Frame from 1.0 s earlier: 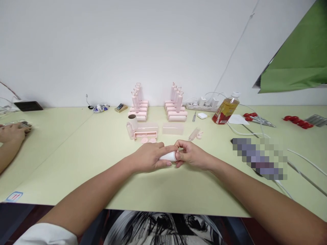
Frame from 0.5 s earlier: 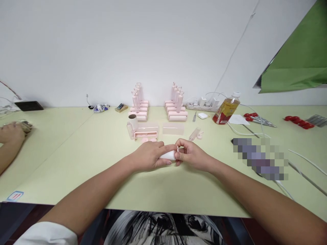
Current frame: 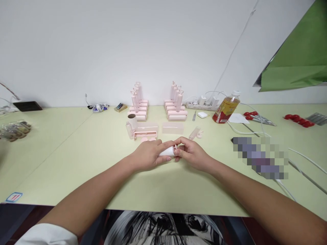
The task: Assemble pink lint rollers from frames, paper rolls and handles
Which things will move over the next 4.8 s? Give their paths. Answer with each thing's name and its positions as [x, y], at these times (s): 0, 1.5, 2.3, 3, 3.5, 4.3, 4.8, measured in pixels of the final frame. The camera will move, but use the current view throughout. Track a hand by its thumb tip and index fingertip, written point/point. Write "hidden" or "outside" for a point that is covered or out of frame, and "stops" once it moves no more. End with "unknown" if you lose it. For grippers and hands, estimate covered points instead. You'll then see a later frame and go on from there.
pink roller frame with white paper roll: [165, 152] [168, 148] [162, 152] [159, 148] [156, 145] [158, 148] [159, 150]
clear plastic roller handle: [194, 133] [194, 133] [194, 133] [186, 127] [183, 143] [178, 153] [179, 155]
left hand: [171, 159]/[176, 143] [150, 134]/[148, 123] [169, 156]/[166, 136] [165, 145]/[160, 130] [161, 141]/[159, 132] [163, 143]/[161, 133] [167, 145]/[164, 135]
right hand: [173, 150]/[173, 148] [179, 141]/[172, 136] [180, 142]/[174, 136] [186, 132]/[182, 128] [181, 148]/[177, 141] [174, 154]/[168, 148] [174, 155]/[168, 151]

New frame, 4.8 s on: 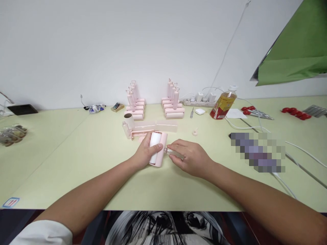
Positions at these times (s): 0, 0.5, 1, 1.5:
pink roller frame with white paper roll: [157, 148] [158, 149] [153, 156] [142, 151]
clear plastic roller handle: [175, 153] [175, 151] [166, 150] [161, 154]
left hand: [164, 144]/[161, 134] [165, 143]/[161, 135] [166, 154]/[166, 142] [154, 161]/[160, 157]
right hand: [172, 153]/[166, 149] [171, 152]/[167, 145] [169, 147]/[173, 149] [196, 136]/[193, 135]

